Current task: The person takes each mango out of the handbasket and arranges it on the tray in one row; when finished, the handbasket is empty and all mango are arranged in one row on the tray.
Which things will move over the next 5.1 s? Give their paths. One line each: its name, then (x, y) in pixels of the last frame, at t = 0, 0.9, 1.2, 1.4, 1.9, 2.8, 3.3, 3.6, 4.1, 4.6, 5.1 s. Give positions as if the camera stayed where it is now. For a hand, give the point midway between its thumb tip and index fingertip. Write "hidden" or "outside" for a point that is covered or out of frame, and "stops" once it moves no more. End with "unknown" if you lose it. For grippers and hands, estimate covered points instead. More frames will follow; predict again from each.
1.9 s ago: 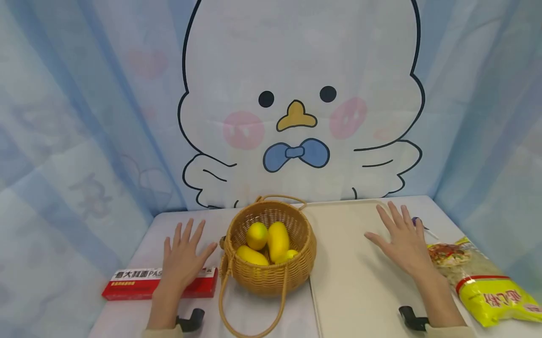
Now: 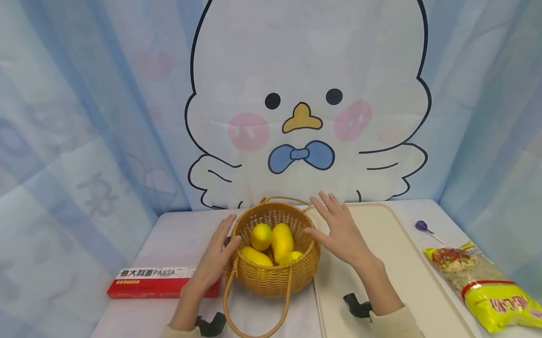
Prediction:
yellow mango: (261, 237) (261, 237) (261, 237) (261, 237) (261, 238) (261, 241) (261, 237) (265, 232) (272, 225) (283, 215) (302, 206)
right hand: (309, 214) (272, 224) (265, 229) (261, 232) (258, 236) (262, 234) (264, 231) (269, 226) (279, 222) (291, 215) (313, 207)

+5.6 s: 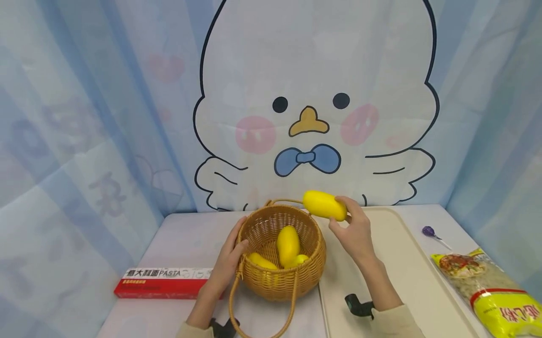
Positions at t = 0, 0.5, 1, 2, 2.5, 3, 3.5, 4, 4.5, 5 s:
yellow mango: (325, 206) (333, 209) (332, 218) (329, 222) stops
right hand: (335, 207) (342, 210) (341, 218) (335, 221) (333, 220) (337, 214) (333, 206) (315, 208) (293, 226) (283, 235)

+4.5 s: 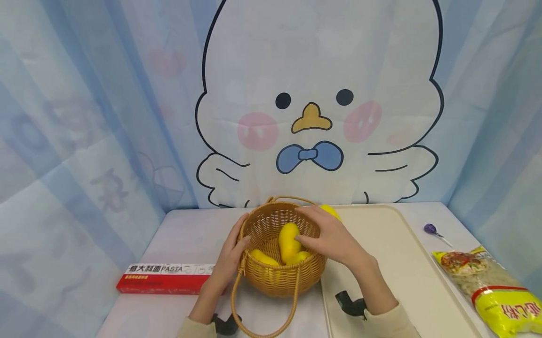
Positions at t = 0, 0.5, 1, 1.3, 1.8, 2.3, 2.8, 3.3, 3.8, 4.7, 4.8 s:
yellow mango: (290, 242) (290, 242) (290, 242) (288, 242) (287, 242) (284, 245) stops
right hand: (296, 223) (286, 233) (282, 239) (280, 240) (280, 237) (281, 238) (281, 240) (276, 245) stops

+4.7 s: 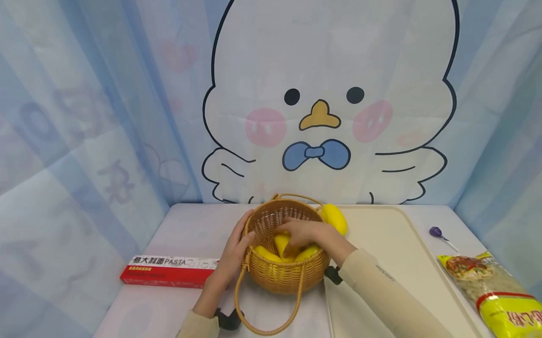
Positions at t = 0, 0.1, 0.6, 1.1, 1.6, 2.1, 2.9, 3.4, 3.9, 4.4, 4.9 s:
yellow mango: (284, 245) (284, 244) (282, 242) (283, 241) (283, 238) (285, 232) (301, 214) (320, 205) (331, 205) (352, 208) (362, 215)
right hand: (281, 242) (280, 241) (280, 239) (280, 236) (281, 233) (284, 226) (306, 209) (327, 201) (340, 201) (360, 205) (369, 212)

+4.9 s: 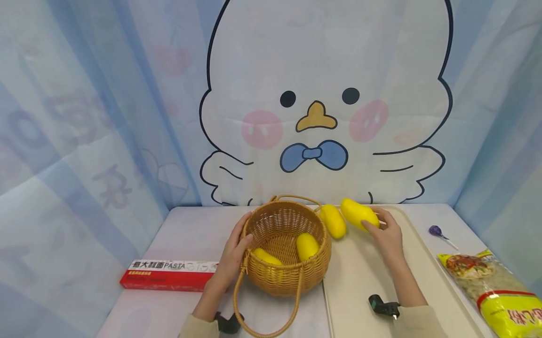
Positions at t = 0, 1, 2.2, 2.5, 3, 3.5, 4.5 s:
right hand: (368, 212) (366, 221) (373, 215) (378, 210) (363, 203) (342, 204) (303, 213)

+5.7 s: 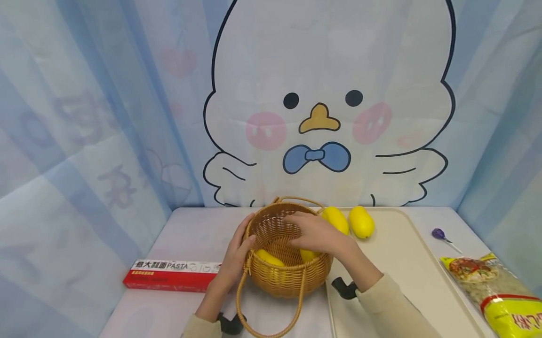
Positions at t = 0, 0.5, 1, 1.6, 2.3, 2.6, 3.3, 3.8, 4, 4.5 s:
yellow mango: (309, 254) (309, 254) (306, 255) (293, 253) (288, 249) (285, 244) (285, 231) (302, 215) (312, 211) (337, 209)
right hand: (287, 231) (290, 236) (289, 240) (291, 251) (285, 244) (281, 238) (282, 222) (299, 207) (308, 203) (332, 200)

